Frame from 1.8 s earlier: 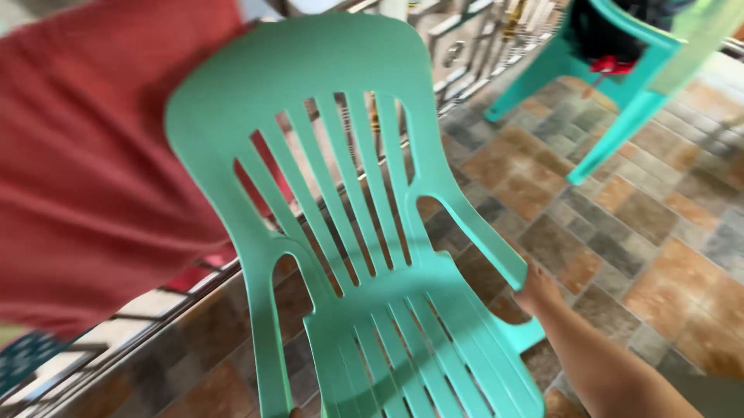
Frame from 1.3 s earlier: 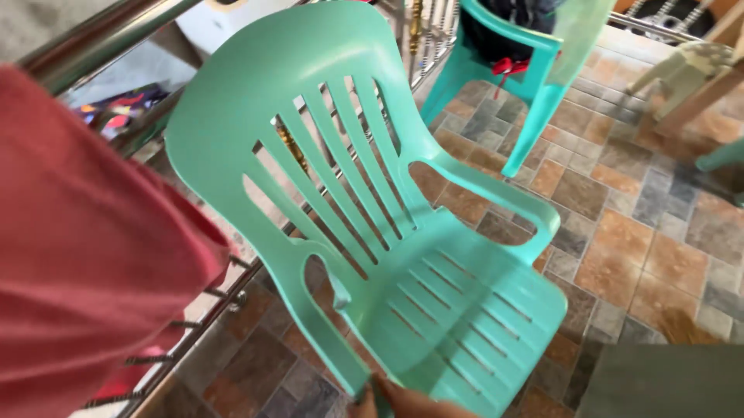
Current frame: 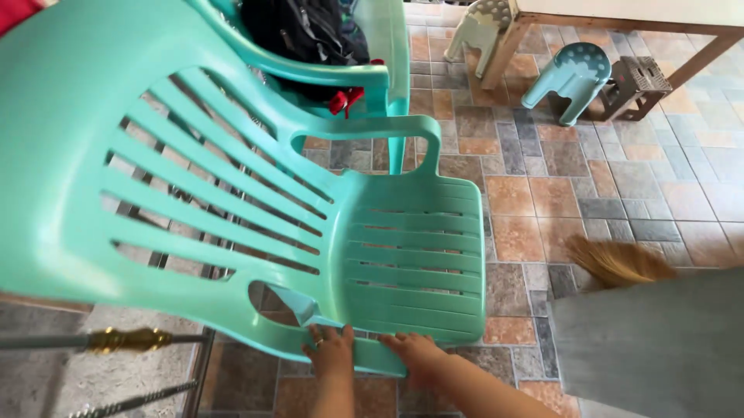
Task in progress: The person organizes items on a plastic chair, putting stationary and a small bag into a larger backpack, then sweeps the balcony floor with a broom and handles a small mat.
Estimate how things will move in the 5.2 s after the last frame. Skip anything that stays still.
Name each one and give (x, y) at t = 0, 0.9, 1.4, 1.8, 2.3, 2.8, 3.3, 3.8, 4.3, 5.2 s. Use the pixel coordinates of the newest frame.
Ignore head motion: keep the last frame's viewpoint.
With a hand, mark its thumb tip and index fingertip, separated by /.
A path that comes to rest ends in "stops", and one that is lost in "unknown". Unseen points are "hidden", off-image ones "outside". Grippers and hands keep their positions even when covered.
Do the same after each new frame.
green plastic armchair: (320, 232) (254, 296) stops
black backpack: (300, 41) (300, 41) (300, 41) (300, 41) (300, 41) (300, 41) (300, 41) (298, 135) (323, 181) (324, 186)

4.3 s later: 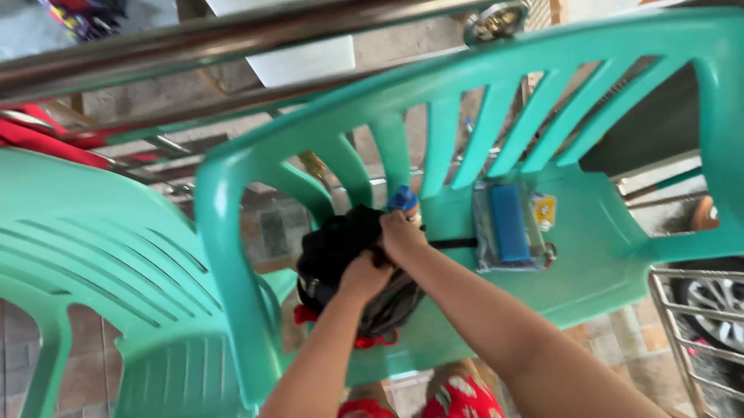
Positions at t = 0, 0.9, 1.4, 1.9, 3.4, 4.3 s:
black backpack: (358, 273) (345, 280) (358, 248) (326, 281) stops
blue pencil case: (508, 223) (508, 223) (508, 223) (464, 251) (454, 281) (466, 332)
left hand: (390, 262)/(379, 258) (353, 270)/(344, 269) (376, 298)/(368, 299) (412, 364)/(409, 333) (419, 292)/(425, 292) (423, 322)/(461, 338)
right hand: (383, 244)/(385, 229) (344, 259)/(355, 258) (387, 246)/(386, 237) (439, 288)/(476, 275) (433, 314)/(449, 286) (456, 297)/(462, 292)

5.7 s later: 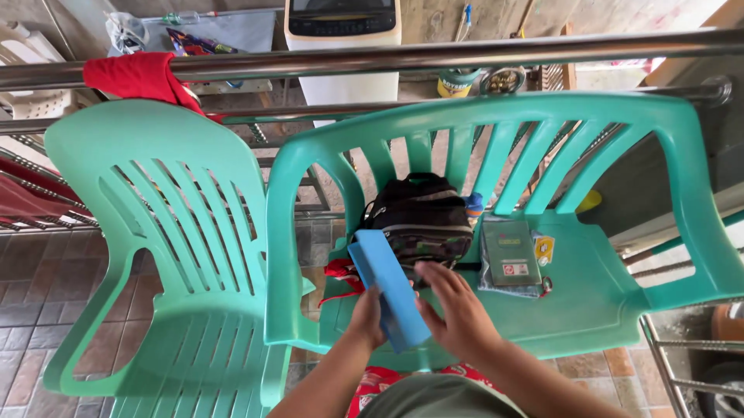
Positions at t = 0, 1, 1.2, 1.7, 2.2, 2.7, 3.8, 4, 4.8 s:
black backpack: (418, 223) (424, 249) (422, 257) (406, 249) (404, 262) (405, 278) (401, 257) (397, 261) (357, 287)
blue pencil case: (389, 290) (414, 331) (421, 339) (412, 332) (412, 332) (501, 335) (388, 300) stops
green notebook: (510, 252) (510, 252) (510, 252) (510, 252) (510, 252) (510, 252) (510, 252) (510, 252) (458, 334)
left hand: (386, 278)/(408, 280) (389, 276)/(388, 262) (388, 277)/(382, 271) (401, 283)/(396, 285) (385, 320)/(382, 314) (414, 378)/(426, 365) (380, 357)/(393, 333) (387, 335)/(398, 312) outside/(416, 400)
right hand: (418, 302)/(417, 274) (433, 341)/(435, 315) (427, 331)/(443, 309) (405, 296)/(410, 285) (423, 303)/(427, 304) (500, 300)/(505, 307) (429, 307)/(425, 295) (448, 310)/(453, 292) (477, 412)/(483, 387)

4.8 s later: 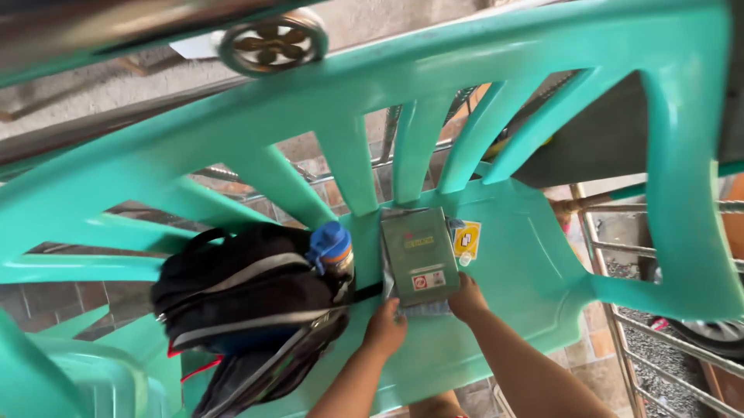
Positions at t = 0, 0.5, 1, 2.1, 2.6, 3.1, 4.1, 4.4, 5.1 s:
black backpack: (250, 308) (250, 308) (250, 308) (350, 238) (348, 244) (339, 249) (348, 220) (354, 216) (364, 240)
green notebook: (421, 255) (408, 282) (435, 274) (390, 189) (360, 210) (360, 218) (359, 196) (359, 190) hidden
left hand: (403, 316)/(398, 299) (370, 312)/(364, 302) (422, 290)/(406, 276) (382, 265)/(389, 256) (373, 272)/(383, 265) (361, 274)/(376, 255) (312, 220)/(295, 216) (312, 217)/(309, 218) (344, 266)/(344, 259)
right hand: (454, 293)/(459, 271) (431, 308)/(439, 293) (467, 285)/(464, 265) (421, 174)/(406, 157) (385, 202)/(369, 199) (382, 221)/(372, 209) (391, 216)/(380, 199) (420, 188)/(424, 176) (413, 186)/(414, 188)

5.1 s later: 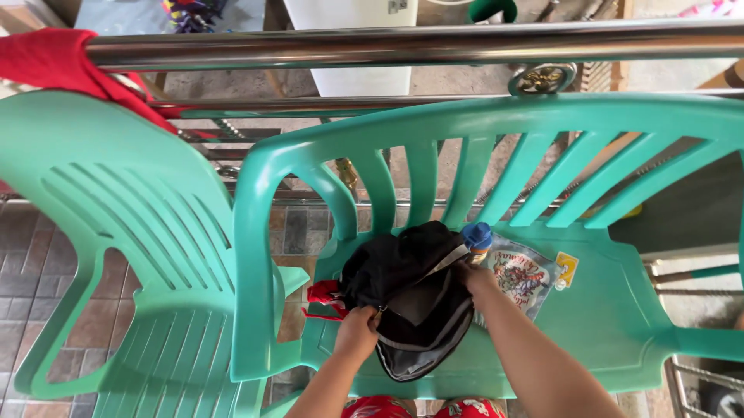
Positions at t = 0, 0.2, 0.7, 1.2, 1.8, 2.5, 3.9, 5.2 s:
black backpack: (409, 296) (406, 295) (408, 296) (417, 296) (397, 268) (408, 254) (383, 286) (597, 231)
left hand: (374, 320)/(376, 313) (375, 317)/(377, 312) (380, 312)/(381, 305) (385, 306)/(386, 299) (380, 250)/(382, 252) (434, 276)/(433, 265) (369, 312)/(336, 260) (452, 260)/(438, 225)
right hand: (457, 261)/(456, 264) (449, 261)/(452, 257) (454, 264)/(447, 257) (471, 260)/(473, 256) (439, 251)/(447, 245) (469, 264)/(480, 266) (405, 295)/(395, 280) (539, 260)/(527, 244)

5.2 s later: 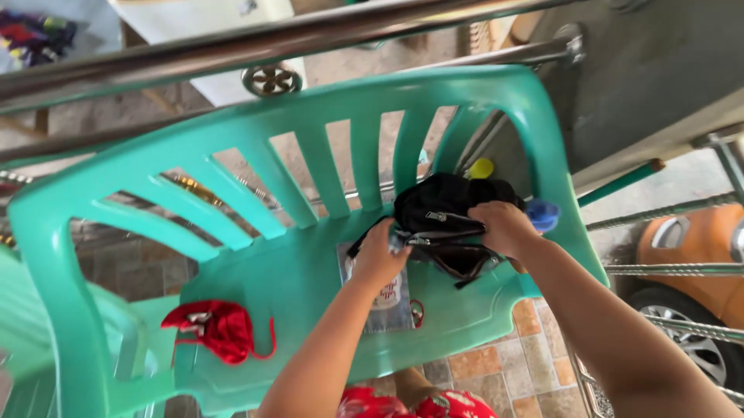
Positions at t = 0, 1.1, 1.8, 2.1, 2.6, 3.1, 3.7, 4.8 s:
black backpack: (456, 226) (426, 215) stops
red Spider-Man mask: (215, 329) (215, 329) (265, 326) (257, 320) (417, 290) (400, 294) (368, 330) (219, 359)
gray Christmas pouch: (378, 293) (378, 293) (378, 293) (378, 293) (378, 293) (423, 288) (410, 276) (309, 290)
left hand: (408, 250)/(389, 219) (365, 350)/(349, 340) (349, 357)/(332, 366) (398, 348)/(390, 326) (444, 365)/(419, 335) (416, 368)/(407, 367) (365, 306)/(365, 293) (234, 295)/(230, 279)
right hand: (488, 234)/(474, 221) (438, 304)/(406, 268) (439, 392)/(415, 353) (426, 336)/(434, 324) (493, 351)/(510, 331) (445, 353)/(453, 354) (429, 295)/(417, 267) (301, 251)/(312, 237)

